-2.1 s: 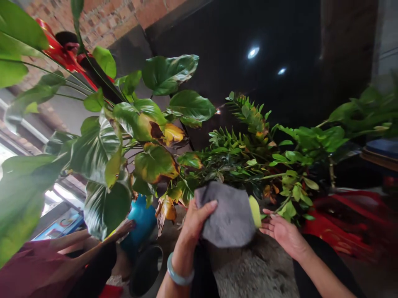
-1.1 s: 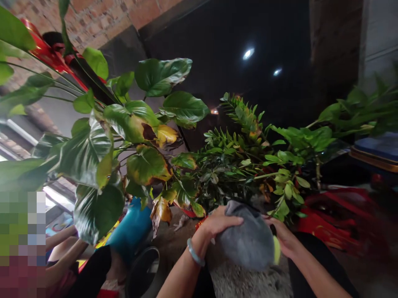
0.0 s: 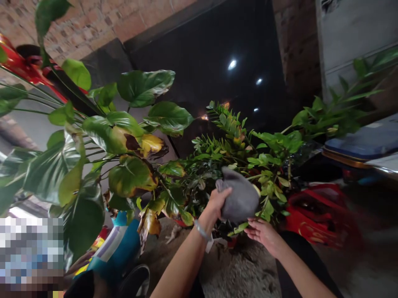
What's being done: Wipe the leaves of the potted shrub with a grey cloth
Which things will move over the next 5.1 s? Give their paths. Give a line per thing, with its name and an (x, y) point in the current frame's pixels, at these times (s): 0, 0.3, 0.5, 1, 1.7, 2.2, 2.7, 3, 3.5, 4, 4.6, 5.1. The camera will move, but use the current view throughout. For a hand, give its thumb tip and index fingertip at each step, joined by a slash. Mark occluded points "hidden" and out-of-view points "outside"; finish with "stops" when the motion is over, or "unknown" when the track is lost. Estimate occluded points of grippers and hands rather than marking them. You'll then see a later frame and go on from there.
grey cloth with yellow-green patch: (239, 197) (232, 221) (220, 181) (211, 190) (205, 221) (203, 239) (200, 260) (198, 274) (181, 261) (174, 243) (176, 213) (176, 185)
left hand: (234, 188)/(230, 189) (224, 202)/(224, 200) (216, 179)/(215, 180) (203, 183)/(203, 182) (199, 214)/(196, 211) unknown

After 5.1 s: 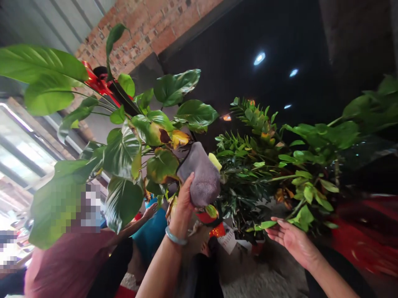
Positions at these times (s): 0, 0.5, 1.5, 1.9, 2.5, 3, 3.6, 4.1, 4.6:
grey cloth with yellow-green patch: (201, 175) (231, 170) (263, 214) (284, 222) (283, 248) (284, 253) (275, 252) (274, 239) (249, 209)
left hand: (195, 176)/(197, 176) (221, 161)/(220, 160) (258, 204)/(250, 201) (277, 225)/(264, 217) (253, 229)/(256, 238) (261, 238)/(260, 236) (257, 233)/(262, 232) (235, 223)/(236, 227) (233, 221)/(235, 213)
right hand: (277, 221)/(273, 219) (282, 221)/(277, 219) (286, 224)/(290, 228) (295, 227)/(286, 227) (289, 243)/(289, 237) (279, 259)/(280, 240) (265, 253)/(268, 231) (270, 221)/(272, 223) (249, 201)/(250, 204)

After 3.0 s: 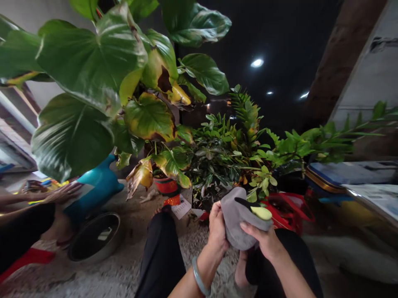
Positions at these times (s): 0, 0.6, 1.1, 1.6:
grey cloth with yellow-green patch: (243, 219) (234, 218) (233, 210) (224, 185)
left hand: (228, 207)/(226, 206) (223, 204)/(224, 204) (205, 195)/(204, 198) (204, 193)/(204, 187)
right hand: (239, 222)/(241, 210) (229, 218)/(232, 203) (236, 196)/(235, 198) (227, 179)/(225, 181)

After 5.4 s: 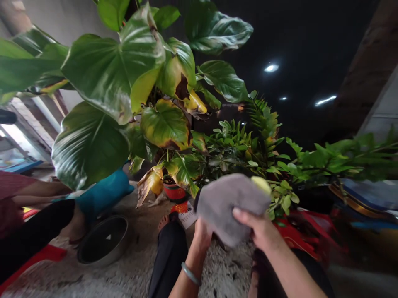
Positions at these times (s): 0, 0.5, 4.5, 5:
grey cloth with yellow-green patch: (231, 207) (248, 226) (203, 219) (204, 235)
right hand: (235, 211)/(235, 195) (253, 213)/(251, 211) (208, 215)/(211, 202) (212, 226)/(214, 216)

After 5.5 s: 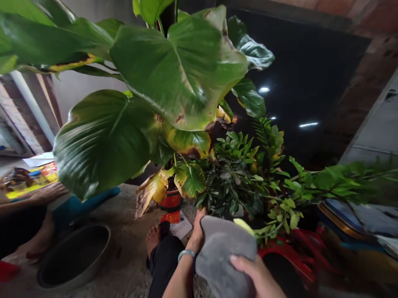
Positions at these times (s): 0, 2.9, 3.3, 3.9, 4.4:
grey cloth with yellow-green patch: (226, 254) (247, 276) (269, 224) (296, 245) (318, 231)
left hand: (209, 215)/(210, 209) (213, 221)/(214, 216) (219, 223)/(218, 218) (251, 238)/(244, 229) (246, 237)/(242, 231)
right hand: (245, 250)/(240, 241) (257, 258)/(251, 256) (271, 223)/(270, 220) (300, 242)/(294, 240) (323, 230)/(316, 226)

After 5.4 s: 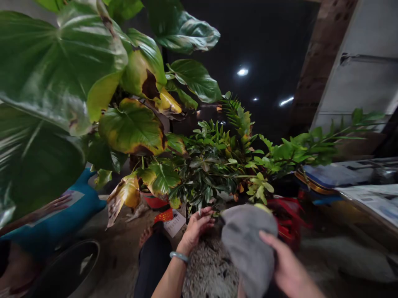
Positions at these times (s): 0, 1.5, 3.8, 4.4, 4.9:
grey cloth with yellow-green patch: (250, 244) (226, 198) (184, 180) (208, 176) (227, 173)
left hand: (211, 215)/(210, 208) (168, 202)/(168, 205) (186, 206)/(186, 201) (184, 205)/(183, 198) (183, 204)/(183, 199)
right hand: (257, 226)/(254, 225) (232, 197)/(230, 197) (191, 194)/(193, 188) unknown

